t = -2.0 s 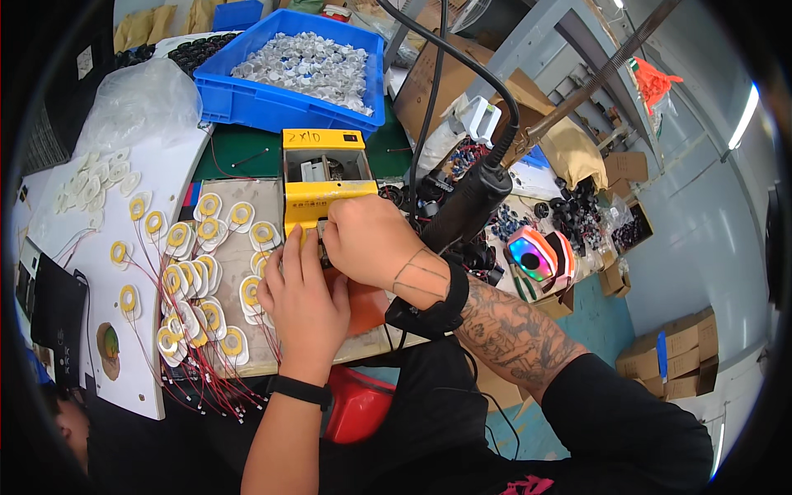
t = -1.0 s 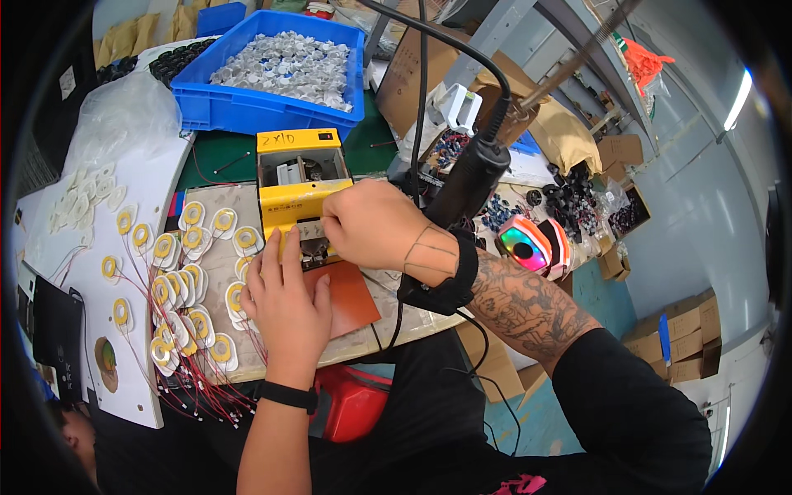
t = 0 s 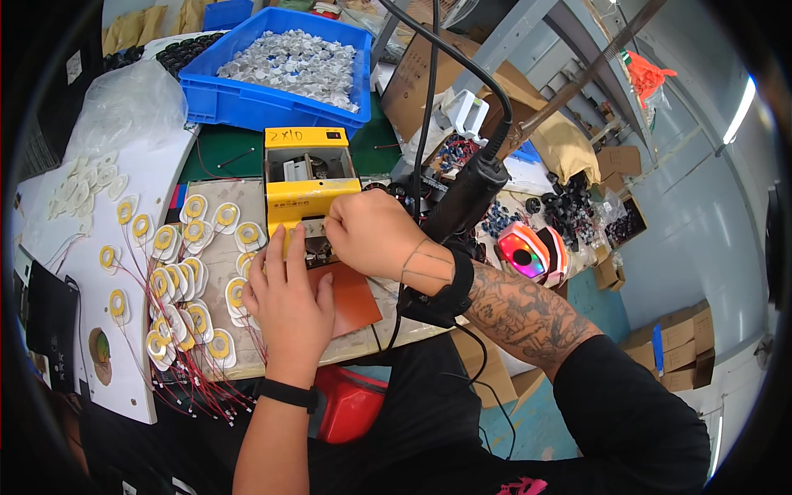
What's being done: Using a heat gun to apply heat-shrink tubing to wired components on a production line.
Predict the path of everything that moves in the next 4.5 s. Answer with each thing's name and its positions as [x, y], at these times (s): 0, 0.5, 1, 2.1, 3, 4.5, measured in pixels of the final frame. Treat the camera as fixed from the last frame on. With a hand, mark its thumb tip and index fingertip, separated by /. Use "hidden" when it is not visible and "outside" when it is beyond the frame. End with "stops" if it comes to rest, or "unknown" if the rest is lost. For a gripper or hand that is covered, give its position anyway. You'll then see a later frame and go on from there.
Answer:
right hand: [333, 221]/[344, 229] [329, 229]/[343, 233] [327, 218]/[340, 230] [327, 218]/[341, 231] [326, 223]/[330, 245] [335, 222]/[346, 228]

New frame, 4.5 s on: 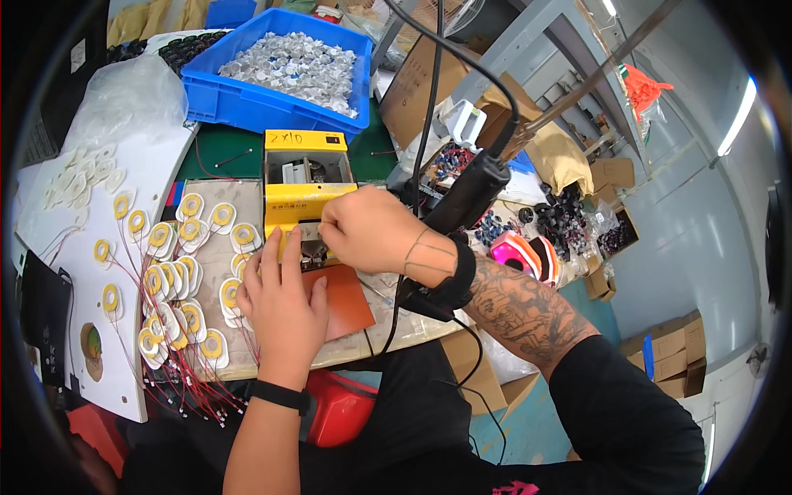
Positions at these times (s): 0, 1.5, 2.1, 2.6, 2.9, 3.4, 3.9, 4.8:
left hand: [314, 288]/[293, 233] [289, 256]/[287, 224] [285, 254]/[280, 226] [283, 255]/[279, 228] [285, 251]/[279, 225] [285, 250]/[282, 224] [288, 248]/[282, 221] [296, 251]/[286, 223]
right hand: [329, 227]/[339, 233] [326, 233]/[330, 228] [313, 248]/[314, 236] [316, 251]/[313, 232] [314, 250]/[313, 226] [309, 249]/[310, 227] [339, 215]/[348, 208] [324, 220]/[322, 215]

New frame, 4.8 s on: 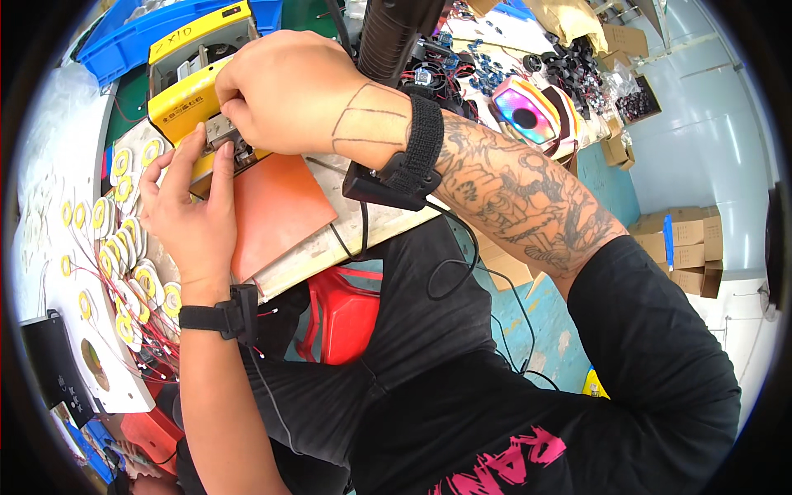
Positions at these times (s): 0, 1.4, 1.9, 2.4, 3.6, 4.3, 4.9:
right hand: [241, 104]/[242, 100] [229, 111]/[230, 104] [232, 113]/[238, 106] [217, 151]/[218, 122] [234, 132]/[240, 117] [240, 99]/[242, 90] [252, 136]/[249, 112]

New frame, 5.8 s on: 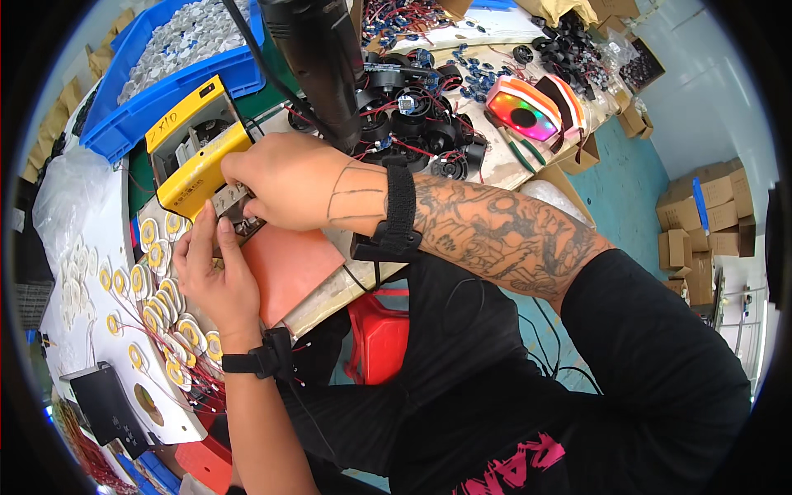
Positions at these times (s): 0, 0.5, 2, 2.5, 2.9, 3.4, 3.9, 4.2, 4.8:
small metal hex key: hidden hidden [252, 192] [251, 194] [250, 195] [250, 195] [250, 194] [250, 193] [242, 222]
left hand: [227, 224]/[210, 204] [225, 225]/[209, 205] [230, 225]/[211, 208] [229, 227]/[225, 226] [235, 227]/[230, 227] [236, 225]/[230, 225] [235, 228]/[227, 225] [233, 227]/[225, 225] [241, 234]/[235, 231]
right hand: [253, 208]/[245, 183] [255, 209]/[247, 183] [260, 199]/[271, 186] [249, 209]/[263, 208] [250, 208]/[263, 204] [250, 208]/[265, 204] [251, 198]/[264, 188] [259, 191]/[264, 182] [257, 224]/[252, 211]

